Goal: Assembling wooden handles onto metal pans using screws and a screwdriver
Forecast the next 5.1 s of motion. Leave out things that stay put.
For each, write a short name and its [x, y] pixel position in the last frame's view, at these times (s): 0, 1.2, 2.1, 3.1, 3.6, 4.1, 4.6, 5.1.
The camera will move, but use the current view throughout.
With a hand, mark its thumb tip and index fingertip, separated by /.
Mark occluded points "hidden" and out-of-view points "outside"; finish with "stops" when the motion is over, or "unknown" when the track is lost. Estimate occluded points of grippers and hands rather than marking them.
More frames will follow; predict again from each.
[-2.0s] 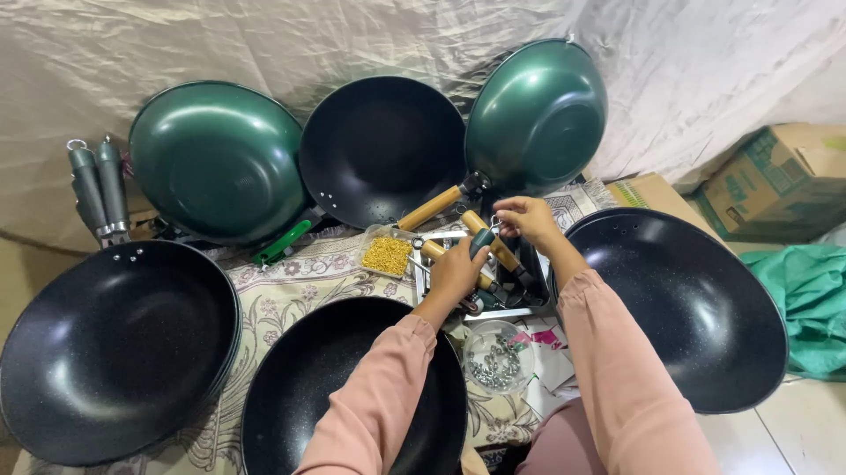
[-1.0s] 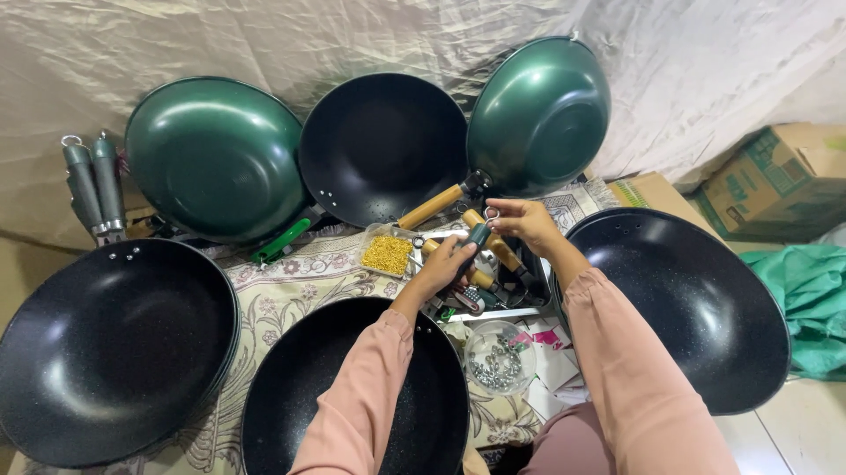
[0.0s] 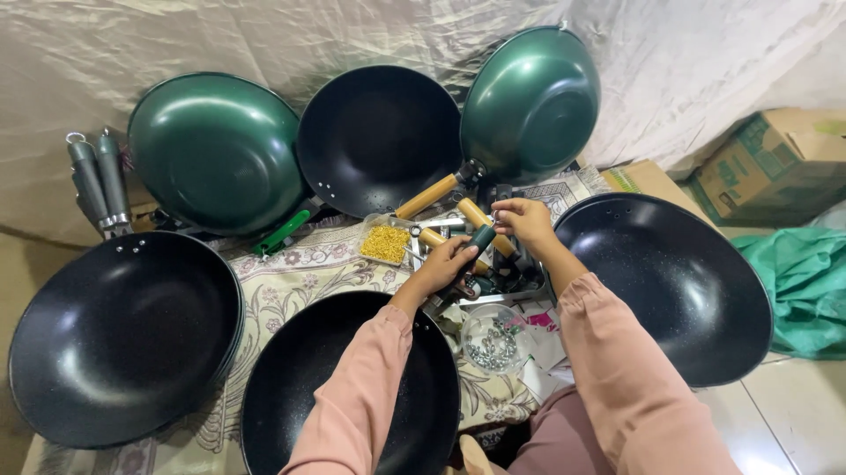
metal hanging ring screw: [497, 218] [504, 238] stops
left hand: [475, 248]/[476, 243] [491, 261]/[475, 262] [490, 261]/[474, 259] [493, 260]/[483, 265] stops
right hand: [501, 214]/[494, 206] [505, 239]/[499, 232] [503, 234]/[498, 229] [504, 233]/[502, 230] [506, 233]/[503, 227] [507, 239]/[502, 231] [516, 243]/[504, 226] [504, 233]/[501, 229]

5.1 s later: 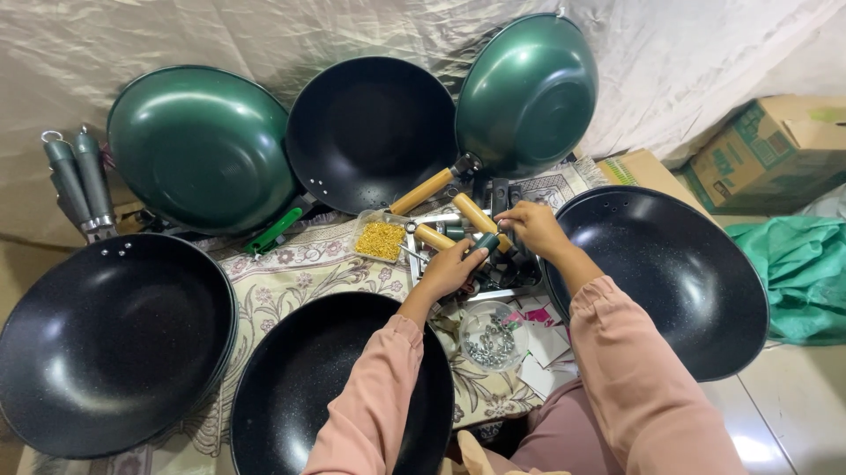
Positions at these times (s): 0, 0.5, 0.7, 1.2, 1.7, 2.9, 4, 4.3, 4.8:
right hand: [501, 223]/[498, 218] [503, 231]/[499, 221] [499, 226]/[498, 219] [502, 224]/[503, 220] [511, 236]/[499, 217] [506, 230]/[503, 223] [512, 230]/[498, 218] [504, 225]/[499, 221] [500, 224]/[499, 224]

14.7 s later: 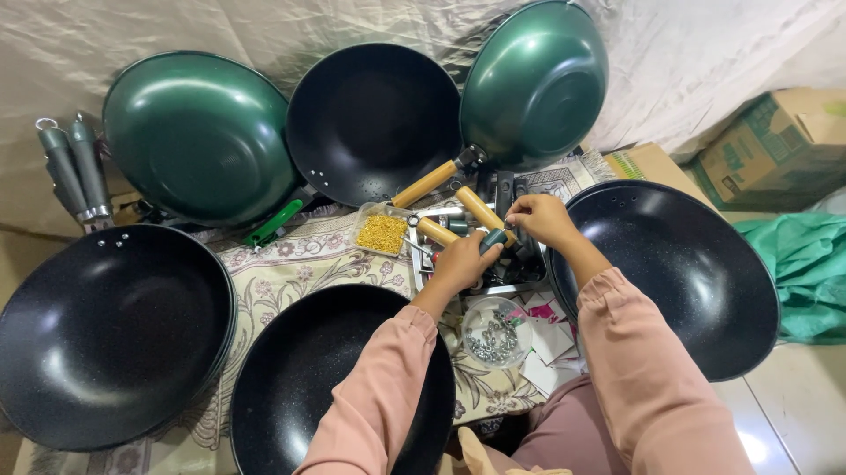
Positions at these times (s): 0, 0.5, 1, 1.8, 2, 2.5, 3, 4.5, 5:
right hand: [510, 221]/[510, 218] [523, 216]/[517, 223] [518, 223]/[513, 221] [525, 232]/[504, 218] [523, 230]/[505, 222] [517, 227]/[509, 219] [526, 224]/[511, 221] [515, 228]/[511, 225] [518, 228]/[516, 221]

